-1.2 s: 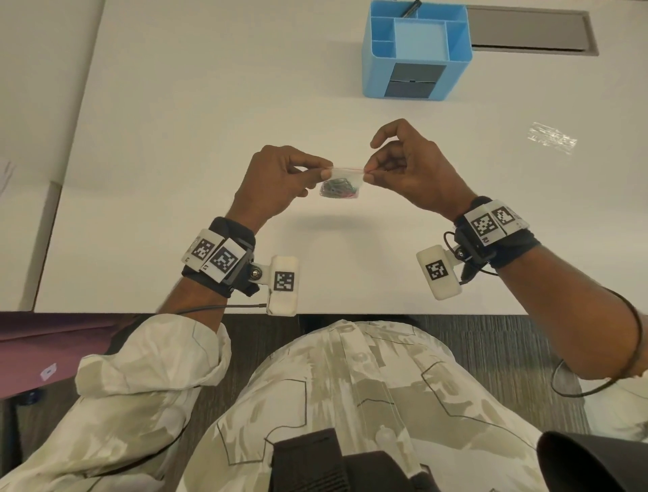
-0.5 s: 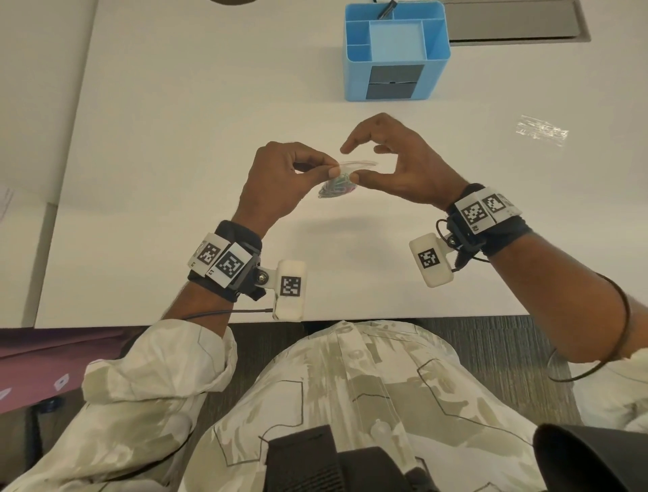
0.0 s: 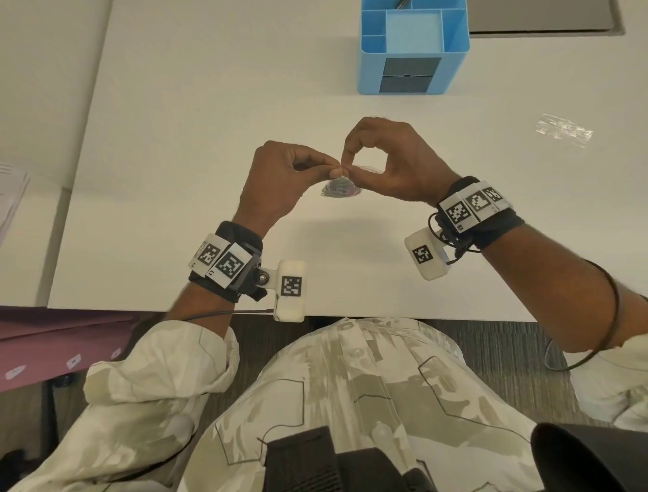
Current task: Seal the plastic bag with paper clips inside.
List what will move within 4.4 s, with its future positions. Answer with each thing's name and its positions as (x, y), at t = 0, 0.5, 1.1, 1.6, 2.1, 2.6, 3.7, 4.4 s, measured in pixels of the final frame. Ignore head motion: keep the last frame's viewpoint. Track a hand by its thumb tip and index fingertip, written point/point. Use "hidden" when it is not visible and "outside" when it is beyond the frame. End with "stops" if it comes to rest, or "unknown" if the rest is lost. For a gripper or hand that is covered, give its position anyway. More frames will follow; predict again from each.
small clear plastic bag of paper clips: (344, 183) (347, 178) (352, 175) (364, 179) (369, 182) (367, 179) (367, 177) (383, 160)
left hand: (337, 170)/(335, 163) (341, 164)/(337, 161) (336, 155)/(333, 154) (369, 171)/(366, 149) (379, 164)/(373, 163) (377, 163)/(373, 156) (375, 160)/(371, 156) (369, 146)/(370, 139)
right hand: (343, 167)/(348, 164) (345, 162)/(351, 160) (384, 157)/(389, 156) (377, 160)/(381, 157) (386, 159)/(387, 157) (385, 157)/(389, 153) (393, 159)/(393, 156) (410, 159)/(408, 122)

